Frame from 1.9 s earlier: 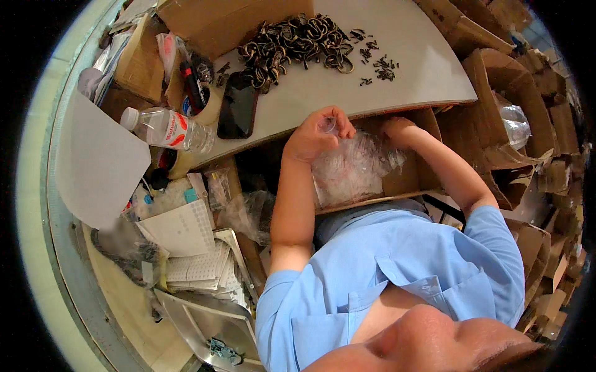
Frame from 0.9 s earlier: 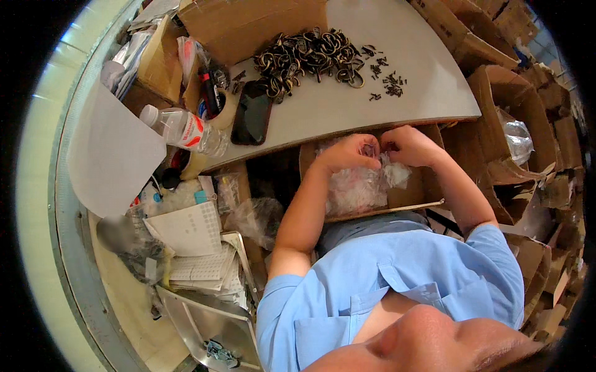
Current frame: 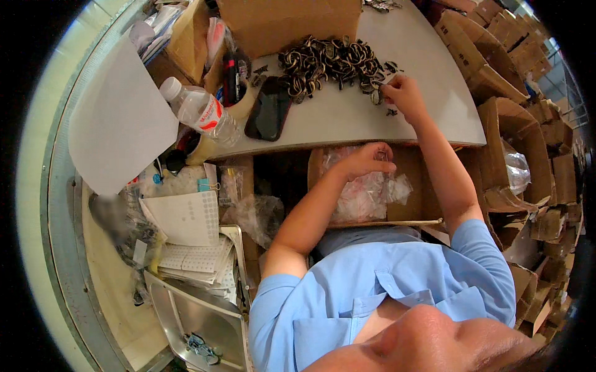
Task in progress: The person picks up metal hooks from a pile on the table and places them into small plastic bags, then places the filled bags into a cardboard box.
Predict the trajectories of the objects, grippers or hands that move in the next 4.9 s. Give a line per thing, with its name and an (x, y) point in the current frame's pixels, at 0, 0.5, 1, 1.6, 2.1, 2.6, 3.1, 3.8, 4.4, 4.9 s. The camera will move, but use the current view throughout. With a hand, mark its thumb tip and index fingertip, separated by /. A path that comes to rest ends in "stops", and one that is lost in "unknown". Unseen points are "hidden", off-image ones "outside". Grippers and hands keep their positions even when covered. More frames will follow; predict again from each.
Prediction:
small clear plastic bag: (383, 156) (381, 155) (382, 159) (389, 163) (392, 169) (397, 168) (398, 151) hidden hidden hidden
bronze metal hook: (376, 96) (360, 115) (362, 120) (391, 161) hidden hidden hidden hidden hidden hidden
bronze metal hook: (379, 86) (374, 101) (368, 117) (391, 161) hidden hidden hidden hidden hidden hidden
left hand: (393, 169)/(391, 160) (392, 165)/(390, 156) (392, 175)/(392, 159) (399, 173)/(399, 153) (399, 180)/(405, 151) (394, 157)/(393, 159) (383, 142)/(387, 142) (385, 198)/(384, 195) (397, 169)/(392, 172) (396, 167)/(395, 165)
right hand: (381, 89)/(384, 92) (377, 95)/(380, 96) (366, 111)/(366, 103) (398, 161)/(399, 156) (402, 172)/(399, 165) (405, 163)/(406, 157) (408, 133)/(411, 130) (406, 136)/(406, 136) (409, 169)/(415, 164) (404, 170)/(406, 168)

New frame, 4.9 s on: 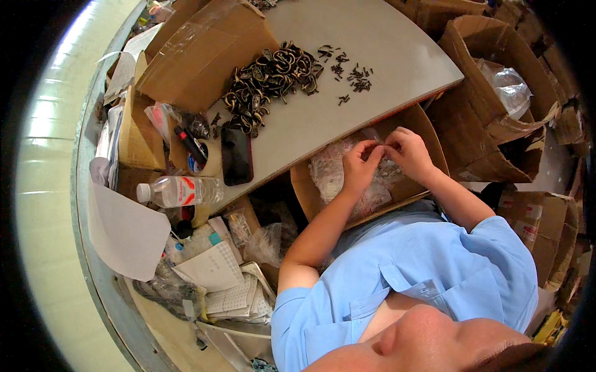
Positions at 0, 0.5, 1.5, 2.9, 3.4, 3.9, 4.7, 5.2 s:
small clear plastic bag: (385, 155) (379, 147) (382, 150) (381, 157) (378, 159) (386, 146) (370, 142) (373, 140)
left hand: (378, 148)/(376, 146) (375, 147)/(381, 143) (376, 148)/(381, 147) (380, 152)/(378, 159) (372, 138)/(379, 149) (379, 143)/(362, 140) (386, 148)/(379, 141) (387, 147)/(382, 138)
right hand: (386, 147)/(388, 144) (384, 149)/(385, 146) (386, 147)/(385, 150) (391, 155)/(387, 149) (393, 173)/(383, 166) (410, 163)/(394, 159) (361, 100)/(353, 96) (336, 85)/(324, 82)

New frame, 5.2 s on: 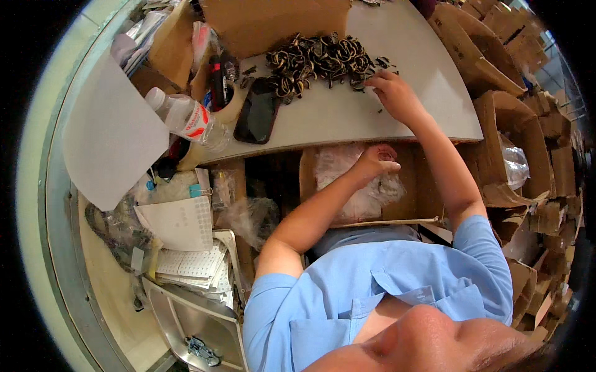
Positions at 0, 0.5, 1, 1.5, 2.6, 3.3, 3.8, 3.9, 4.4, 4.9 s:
small clear plastic bag: (386, 156) (386, 160) (386, 156) (384, 155) (383, 155) (387, 161) (389, 173) stops
small bunch of bronze hooks: hidden (362, 73) (356, 72) (368, 72) (347, 93) (387, 159) (389, 165) (389, 166) (390, 171) (391, 175)
bronze metal hook: hidden hidden hidden (359, 87) (341, 116) stops
left hand: (398, 168)/(395, 158) (398, 168)/(394, 159) (398, 168)/(395, 159) (397, 165)/(393, 155) (395, 165)/(392, 156) (399, 171)/(391, 150) (389, 183)/(398, 146) (386, 184)/(399, 147) (391, 165)/(392, 158) (389, 163)/(389, 165)
right hand: (378, 95)/(369, 87) (372, 79)/(366, 73) (358, 78)/(356, 65) (368, 76)/(370, 63) (355, 90)/(354, 82) (399, 161)/(397, 157) (395, 185)/(394, 178) (396, 184)/(393, 176) (402, 168)/(405, 162) (397, 170)/(398, 165)

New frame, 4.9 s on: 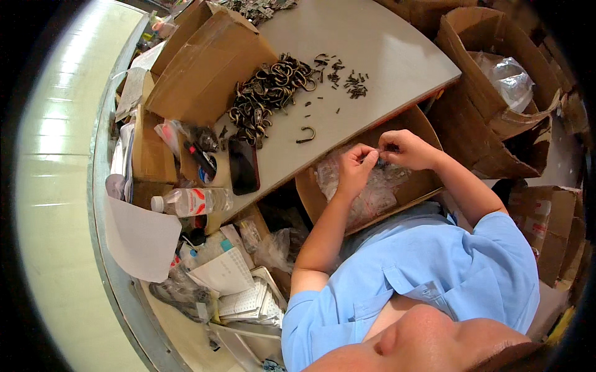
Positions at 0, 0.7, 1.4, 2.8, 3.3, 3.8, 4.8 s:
small clear plastic bag: (382, 161) (168, 36) hidden hidden hidden hidden hidden
small clear plastic bag: hidden hidden hidden (388, 168) (389, 156) (378, 155) (383, 149)
small bunch of bronze hooks: (382, 163) (174, 36) hidden hidden hidden hidden hidden
left hand: (375, 152)/(377, 154) (162, 47)/(161, 50) (272, 99)/(264, 96) (388, 176)/(386, 168) (381, 159)/(380, 159) (376, 152)/(378, 153) (377, 150)/(378, 153)
right hand: (385, 156)/(385, 150) (396, 161)/(393, 153) (396, 144)/(396, 136) (395, 144)/(395, 136) (396, 149)/(391, 137) (385, 164)/(380, 149) (389, 151)/(386, 136)

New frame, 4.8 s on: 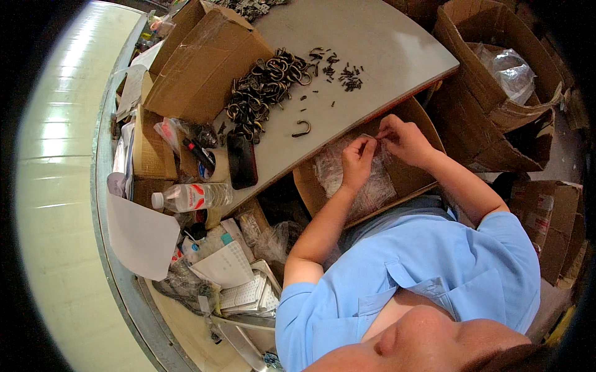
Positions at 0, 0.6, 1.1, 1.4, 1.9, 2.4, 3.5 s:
small clear plastic bag: (380, 141) (383, 138) (379, 138) (377, 134) (381, 148) (375, 153) (374, 142)
left hand: (374, 142)/(375, 145) (382, 148)/(385, 145) (377, 145)/(383, 144) (376, 142)/(380, 143) (379, 146)/(376, 151) (367, 133)/(377, 145) (392, 145)/(381, 138)
right hand: (386, 143)/(383, 128) (387, 148)/(386, 131) (383, 151)/(387, 133) (383, 148)/(387, 131) (388, 145)/(384, 139) (391, 165)/(383, 158) (324, 90)/(311, 87)

